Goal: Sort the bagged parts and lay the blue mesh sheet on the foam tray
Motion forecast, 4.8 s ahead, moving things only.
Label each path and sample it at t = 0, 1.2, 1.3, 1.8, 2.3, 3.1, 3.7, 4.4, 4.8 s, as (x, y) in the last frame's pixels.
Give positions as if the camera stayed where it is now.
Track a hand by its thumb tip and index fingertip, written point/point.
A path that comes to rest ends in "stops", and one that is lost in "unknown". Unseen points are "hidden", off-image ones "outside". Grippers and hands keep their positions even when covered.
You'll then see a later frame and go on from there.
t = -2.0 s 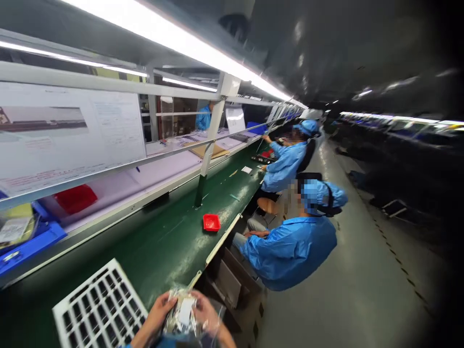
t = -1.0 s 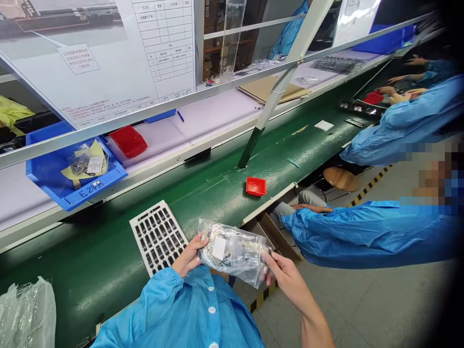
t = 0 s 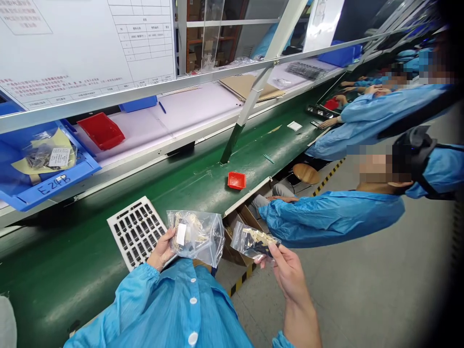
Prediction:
large clear bag of parts with white label: (196, 237) (210, 247) (211, 246) (210, 244) (207, 243) (211, 246) (203, 242) (210, 250) (210, 248)
small clear bag of parts: (255, 242) hidden hidden hidden hidden hidden (227, 243) hidden hidden
left hand: (177, 229)/(180, 221) (187, 256)/(192, 240) (187, 255)/(192, 238) (184, 250)/(188, 234) (181, 249)/(185, 232) (189, 253)/(189, 235) (181, 247)/(183, 230) (189, 260)/(194, 242) (187, 256)/(192, 238)
right hand: (267, 243)/(260, 250) (199, 246)/(202, 236) (199, 243)/(202, 238) (208, 247)/(207, 233) (216, 246)/(214, 236) (210, 245)/(208, 236) (226, 241)/(222, 234) (207, 250)/(205, 243) (209, 242)/(209, 239)

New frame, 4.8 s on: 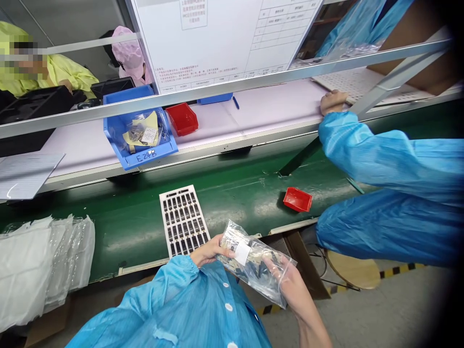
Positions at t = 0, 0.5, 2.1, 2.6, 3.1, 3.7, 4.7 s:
large clear bag of parts with white label: (254, 261) (253, 262) (265, 270) (236, 228) stops
small clear bag of parts: hidden hidden hidden hidden (255, 228) (228, 204) (228, 204)
left hand: (235, 258)/(240, 243) (231, 257)/(239, 246) (246, 250)/(245, 240) (200, 222)/(200, 220) (170, 262)/(173, 264) (171, 255)/(177, 257) (165, 241)/(159, 236)
right hand: (266, 257)/(261, 253) (262, 261)/(257, 258) (259, 266)/(259, 257) (239, 222)/(239, 225) (246, 224)/(246, 222) (197, 239)/(200, 239) (189, 229)/(194, 228)

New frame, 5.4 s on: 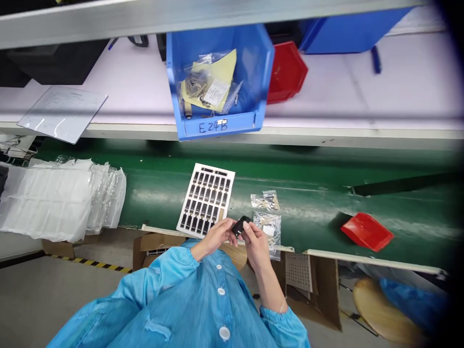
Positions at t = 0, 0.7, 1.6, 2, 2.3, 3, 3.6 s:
white slotted foam tray: (207, 201) (207, 201) (207, 201) (212, 201) (202, 197) (202, 210) (202, 210)
small black rectangular component: (241, 226) (261, 247) (261, 246) (256, 223) (249, 213) (242, 218) (244, 218)
left hand: (232, 221)/(239, 227) (261, 252)/(265, 263) (267, 259)/(264, 253) (235, 225)/(240, 215) (221, 212)/(227, 207) (233, 230)/(237, 227) (235, 229)/(237, 225)
right hand: (244, 224)/(240, 230) (285, 258)/(271, 257) (267, 250)/(262, 245) (256, 222)/(253, 222) (249, 214)/(246, 213) (244, 220)/(240, 217) (263, 239)/(268, 229)

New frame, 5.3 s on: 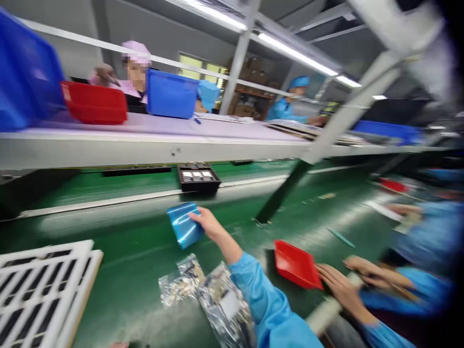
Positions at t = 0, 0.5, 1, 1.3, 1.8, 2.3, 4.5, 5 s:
small black rectangular component: outside outside outside outside (161, 314) outside outside outside
blue mesh sheet: (186, 224) (181, 279) outside outside outside outside hidden hidden

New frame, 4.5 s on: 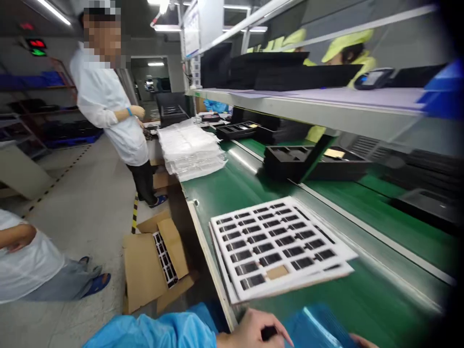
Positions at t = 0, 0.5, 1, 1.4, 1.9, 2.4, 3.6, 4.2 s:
small black rectangular component: (269, 333) (251, 305) (233, 277) (220, 256) (269, 313) outside outside hidden
blue mesh sheet: hidden hidden (320, 330) (282, 260) (261, 247) stops

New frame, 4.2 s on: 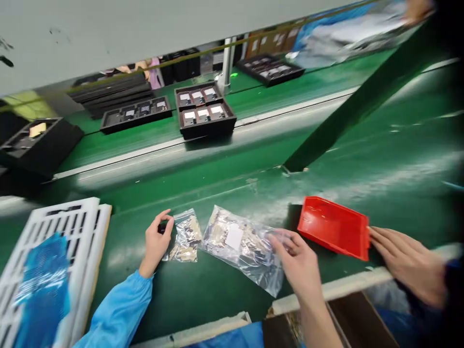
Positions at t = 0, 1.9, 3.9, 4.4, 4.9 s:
large clear bag of parts with white label: (243, 247) (169, 310) hidden hidden hidden
right hand: (267, 240)/(271, 233) (171, 287)/(178, 290) unknown

